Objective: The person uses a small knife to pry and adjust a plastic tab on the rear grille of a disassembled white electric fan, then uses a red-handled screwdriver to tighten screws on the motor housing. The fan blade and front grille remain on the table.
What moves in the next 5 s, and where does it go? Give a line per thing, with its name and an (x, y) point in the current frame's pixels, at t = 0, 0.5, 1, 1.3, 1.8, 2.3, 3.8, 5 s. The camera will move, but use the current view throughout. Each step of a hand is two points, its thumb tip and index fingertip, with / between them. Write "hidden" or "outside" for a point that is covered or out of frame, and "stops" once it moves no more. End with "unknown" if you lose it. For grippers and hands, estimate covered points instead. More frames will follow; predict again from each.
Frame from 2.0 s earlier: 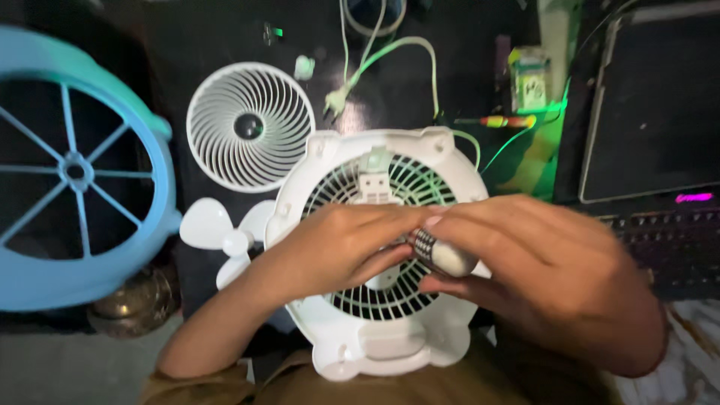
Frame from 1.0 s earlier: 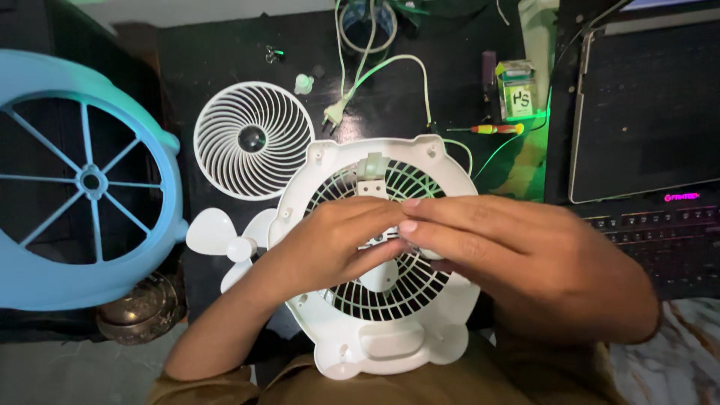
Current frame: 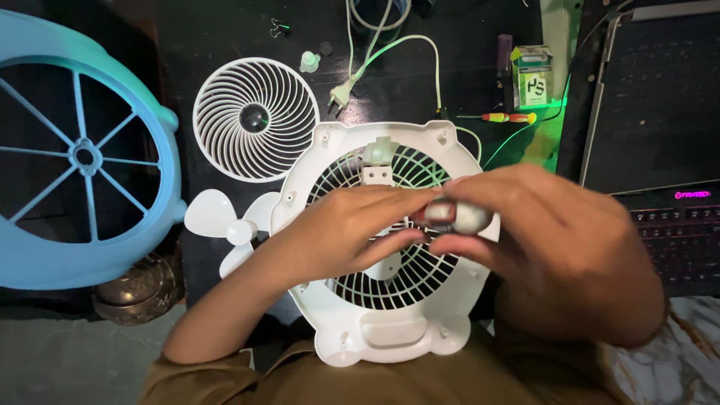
stars-and-stripes screwdriver: (441, 215) (433, 230) (430, 217) (432, 227) (431, 222) (400, 212) (365, 217) (351, 231)
white fan rear grille with motor: (382, 241) (382, 241) (380, 244) (380, 242) (375, 242) (375, 241) (369, 239) (363, 241)
left hand: (417, 243)/(437, 194) (413, 240)/(429, 202) (411, 236)/(426, 195) (413, 240)/(430, 198) (407, 239)/(425, 191) (385, 233)/(395, 185) (361, 241)/(368, 215) (348, 245)/(356, 221)
right hand: (441, 251)/(458, 189) (448, 257)/(437, 202) (430, 267)/(437, 191) (443, 260)/(441, 206) (423, 258)/(450, 185) (398, 247)/(404, 177) (364, 268)/(347, 185) (341, 262)/(300, 211)

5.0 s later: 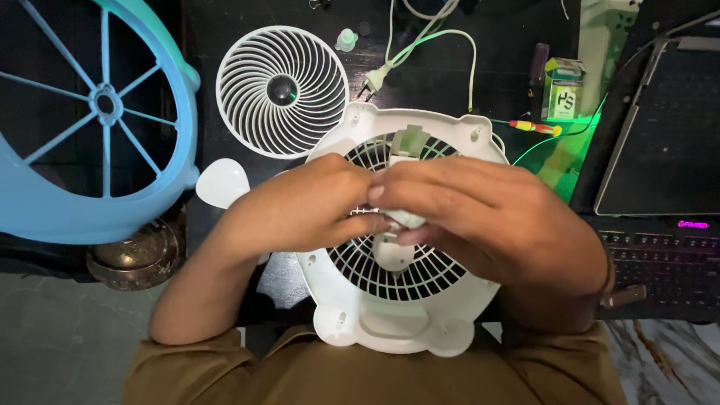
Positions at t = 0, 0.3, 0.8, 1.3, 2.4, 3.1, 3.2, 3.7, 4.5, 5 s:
stars-and-stripes screwdriver: (399, 215) (399, 200) (401, 209) (444, 193) (461, 214) (466, 211) (466, 209) (478, 205) (467, 219) (474, 217)
left hand: (383, 230)/(392, 206) (381, 222)/(379, 204) (379, 225)/(384, 206) (413, 214)/(446, 163) (436, 224)/(444, 201) (443, 223)/(456, 195) (442, 221)/(454, 196) (445, 224)/(458, 191) (444, 228)/(457, 203) (449, 229)/(469, 193)
right hand: (398, 245)/(374, 186) (386, 238)/(399, 172) (392, 241)/(384, 171) (440, 222)/(478, 158) (498, 229)/(483, 182) (460, 245)/(500, 178) (484, 246)/(496, 171) (475, 232)/(511, 175) (479, 265)/(488, 187) (479, 250)/(506, 192)

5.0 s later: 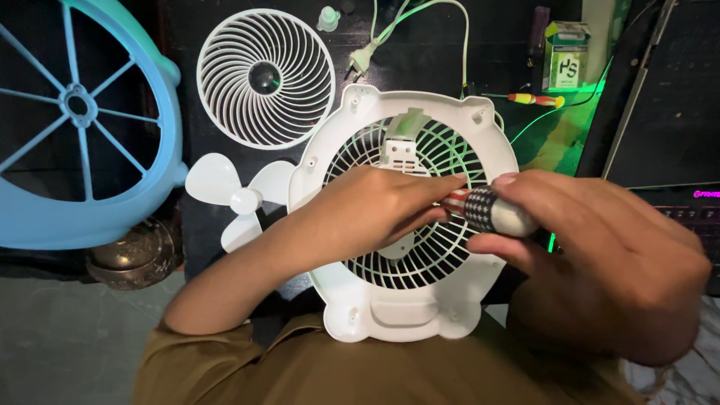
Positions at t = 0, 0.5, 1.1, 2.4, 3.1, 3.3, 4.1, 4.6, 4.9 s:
stars-and-stripes screwdriver: (472, 207) (468, 206) (474, 208) (491, 196) (448, 197) (450, 201) (437, 199) (421, 200) (416, 209)
left hand: (448, 220)/(468, 181) (444, 219)/(464, 179) (446, 218)/(467, 178) (443, 212)/(465, 167) (417, 212)/(439, 177) (419, 220)/(442, 182) (414, 213)/(427, 183) (406, 208)/(407, 182) (398, 218)/(412, 191)
right hand: (478, 242)/(504, 180) (490, 238)/(503, 185) (494, 248)/(502, 185) (506, 220)/(560, 159) (463, 228)/(489, 164) (463, 229)/(491, 166) (467, 231)/(466, 163) (458, 231)/(431, 175) (441, 241)/(431, 189)

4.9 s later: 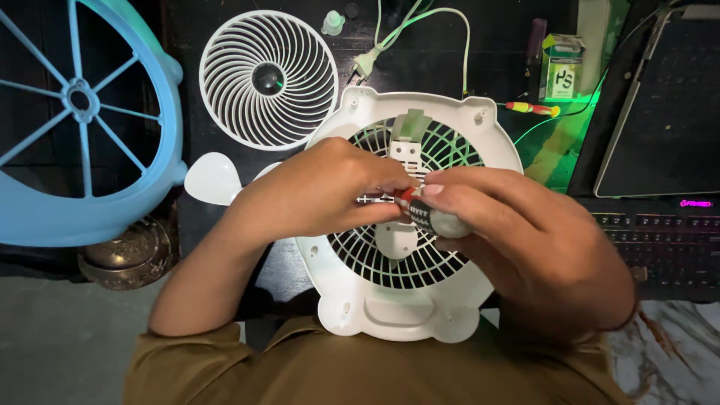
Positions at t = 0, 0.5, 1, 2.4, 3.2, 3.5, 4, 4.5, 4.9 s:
stars-and-stripes screwdriver: (420, 209) (418, 190) (409, 197) (471, 198) (467, 198) (470, 199) (470, 204) (472, 205) (469, 199)
left hand: (399, 219)/(414, 193) (395, 206)/(428, 175) (389, 212)/(388, 195) (439, 209)/(458, 179) (443, 211)/(458, 178) (443, 213)/(458, 185) (447, 215)/(466, 181) (447, 215)/(465, 185) (444, 213)/(467, 178)
right hand: (444, 241)/(438, 188) (416, 219)/(446, 157) (407, 238)/(397, 152) (474, 228)/(502, 174) (449, 228)/(514, 173) (447, 232)/(513, 172) (480, 234)/(487, 184) (489, 241)/(483, 169) (476, 227)/(498, 172)

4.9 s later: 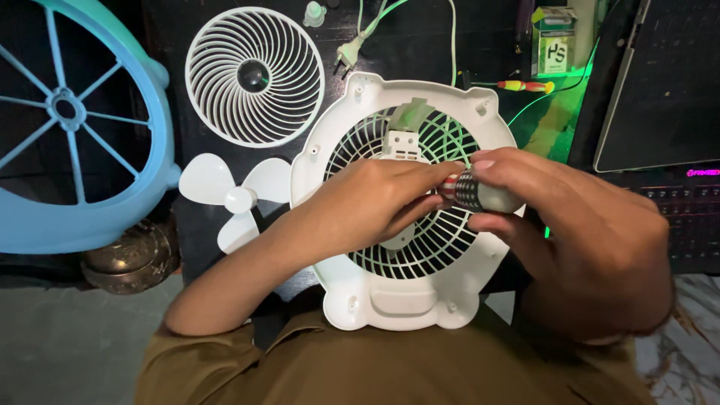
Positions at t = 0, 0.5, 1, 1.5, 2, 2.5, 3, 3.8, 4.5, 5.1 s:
stars-and-stripes screwdriver: (465, 190) (465, 197) (462, 195) (467, 195) (470, 194) (469, 193) (472, 192) (470, 190) (492, 193) (634, 94)
left hand: (440, 205)/(463, 167) (441, 208)/(459, 175) (439, 207)/(459, 174) (438, 209)/(462, 169) (440, 206)/(455, 177) (441, 208)/(462, 165) (443, 209)/(455, 173) (444, 207)/(464, 164) (441, 192)/(454, 145) (357, 104)/(325, 34)
right hand: (472, 220)/(492, 162) (483, 226)/(484, 173) (470, 234)/(480, 163) (471, 230)/(488, 173) (484, 237)/(492, 154) (476, 216)/(497, 164) (470, 222)/(507, 161) (464, 220)/(494, 158) (519, 229)/(566, 165) (684, 125)/(715, 108)

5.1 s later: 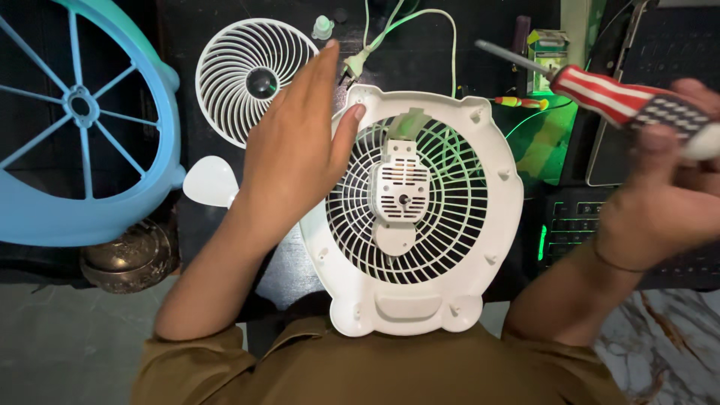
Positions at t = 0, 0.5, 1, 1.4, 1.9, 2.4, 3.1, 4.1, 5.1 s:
stars-and-stripes screwdriver: (613, 101) (597, 113) (554, 157) (534, 146) (511, 224) (541, 114) (471, 76) stops
white fan rear grille with motor: (406, 208) (405, 201) (404, 197) (403, 191) (402, 187) (406, 196) (405, 195) stops
small red and yellow screwdriver: (515, 102) (515, 102) (515, 102) (515, 102) (515, 102) (515, 102) (515, 102) (487, 109) (525, 84)
left hand: (361, 104)/(333, 40) (350, 119)/(323, 117) (350, 123)/(321, 121) (351, 120)/(320, 118) (344, 120)/(320, 113) (335, 127)/(312, 126) (335, 126)/(314, 122) (326, 123)/(327, 97) (326, 122)/(316, 117)
right hand: (658, 129)/(685, 115) (629, 138)/(669, 128) (592, 188)/(640, 156) (575, 182)/(632, 145) (560, 274)/(580, 218) (539, 133)/(590, 139) (528, 113)/(534, 100) (494, 123)/(506, 96) (532, 90)/(547, 100)

